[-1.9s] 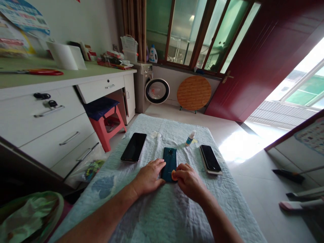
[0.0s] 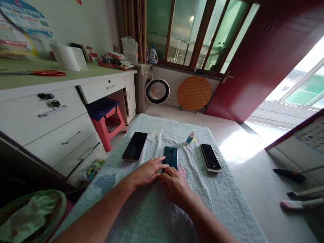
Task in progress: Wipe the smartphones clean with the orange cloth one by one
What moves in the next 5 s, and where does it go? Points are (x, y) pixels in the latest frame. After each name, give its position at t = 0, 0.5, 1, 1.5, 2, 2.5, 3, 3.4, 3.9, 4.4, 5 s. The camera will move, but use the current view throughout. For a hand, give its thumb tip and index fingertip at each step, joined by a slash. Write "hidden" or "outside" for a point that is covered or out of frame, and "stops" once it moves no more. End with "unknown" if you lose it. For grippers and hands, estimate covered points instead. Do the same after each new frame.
orange cloth: (174, 180) (173, 180) (176, 178) (176, 160) (176, 151) (176, 174) (174, 155) (176, 147) (169, 145) hidden hidden
left hand: (159, 176)/(170, 166) (163, 177)/(169, 166) (165, 182)/(169, 166) stops
right hand: (164, 182)/(161, 185) (178, 180)/(174, 184) (179, 178)/(176, 179) (178, 159)/(178, 164) (178, 149)/(176, 151) (179, 175)/(176, 181) (175, 155)/(172, 159) (177, 147)/(175, 149) (172, 146)/(168, 148) stops

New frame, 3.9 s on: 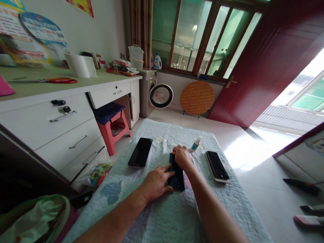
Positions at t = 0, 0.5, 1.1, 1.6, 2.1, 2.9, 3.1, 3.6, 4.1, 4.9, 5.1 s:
orange cloth: (174, 152) hidden hidden hidden (169, 165) (169, 164) (169, 164) (171, 157) (173, 162) (172, 161) (171, 157)
right hand: (177, 153)/(173, 154) (178, 152)/(175, 154) (178, 153)/(174, 154) (171, 154)/(168, 156) (171, 163)/(167, 167) (170, 159)/(168, 161) (171, 167)/(167, 169) (172, 155)/(169, 157) (175, 162)/(172, 163) (174, 161)/(172, 162) (173, 157)/(170, 158)

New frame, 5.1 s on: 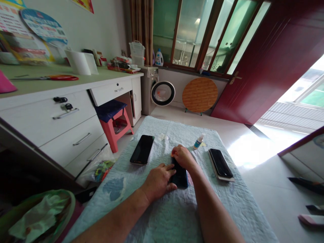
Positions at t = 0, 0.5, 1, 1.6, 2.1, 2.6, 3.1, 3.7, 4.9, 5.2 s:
orange cloth: (173, 155) (181, 152) (173, 150) hidden hidden (183, 160) (180, 188) (181, 164) (178, 161) (178, 162)
right hand: (175, 154)/(172, 156) (183, 151)/(181, 152) (175, 150)/(172, 152) (178, 150)/(177, 151) (185, 151)/(185, 152) (185, 158)/(184, 161) (182, 186)/(181, 191) (181, 168)/(178, 171) (179, 165)/(174, 166) (180, 166)/(175, 165)

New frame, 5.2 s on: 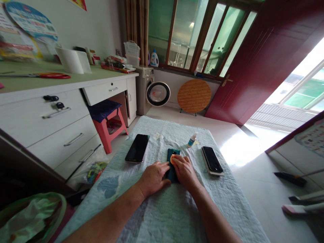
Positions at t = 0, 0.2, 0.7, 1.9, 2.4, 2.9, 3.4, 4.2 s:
orange cloth: (173, 159) (176, 158) (178, 164) (179, 156) (179, 167) (180, 183) (180, 186) hidden
left hand: (169, 182)/(171, 170) (169, 182)/(171, 170) (169, 182)/(171, 170) (169, 182)/(171, 169) (170, 182)/(171, 169) (169, 182)/(170, 168) (169, 182)/(170, 168) (167, 174)/(172, 169)
right hand: (174, 163)/(169, 162) (177, 161)/(173, 162) (180, 165)/(178, 168) (181, 159)/(176, 159) (179, 167)/(178, 171) (183, 184)/(180, 187) (182, 187)/(180, 190) (170, 179)/(168, 182)

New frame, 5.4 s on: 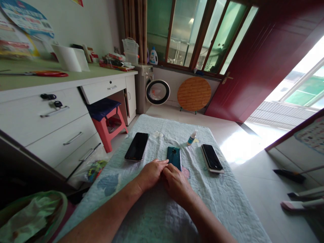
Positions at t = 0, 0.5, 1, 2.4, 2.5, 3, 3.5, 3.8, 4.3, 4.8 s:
orange cloth: hidden (171, 179) (179, 180) (179, 165) (178, 168) (175, 176) (177, 165) (176, 164) (175, 162) hidden
left hand: (164, 171)/(171, 164) (168, 178)/(171, 167) stops
right hand: (164, 176)/(161, 176) (174, 178)/(171, 181) (182, 178)/(180, 181) (180, 166)/(179, 167) (180, 169)/(179, 170) (179, 177)/(178, 177) (179, 167)/(177, 168) (169, 171)/(167, 175) (177, 164)/(173, 166) (170, 172)/(164, 173)

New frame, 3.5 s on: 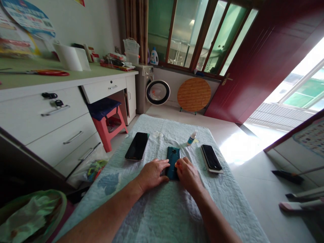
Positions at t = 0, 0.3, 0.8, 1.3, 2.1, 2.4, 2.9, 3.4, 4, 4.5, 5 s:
left hand: (168, 179)/(171, 166) (167, 178)/(172, 164) (167, 179)/(171, 162) (167, 177)/(172, 163) (167, 178)/(170, 158) (167, 176)/(170, 158) (168, 179)/(169, 156) (168, 178)/(170, 155) (167, 179)/(169, 155) (169, 179)/(168, 168) (171, 180)/(171, 167)
right hand: (179, 167)/(176, 168) (169, 171)/(167, 175) (177, 164)/(173, 165) (170, 172)/(164, 173) (168, 171)/(163, 173) (167, 176)/(162, 178) (166, 168)/(165, 169) (165, 174)/(165, 177) (169, 162)/(165, 163) (168, 161)/(166, 166) (168, 155)/(166, 157)

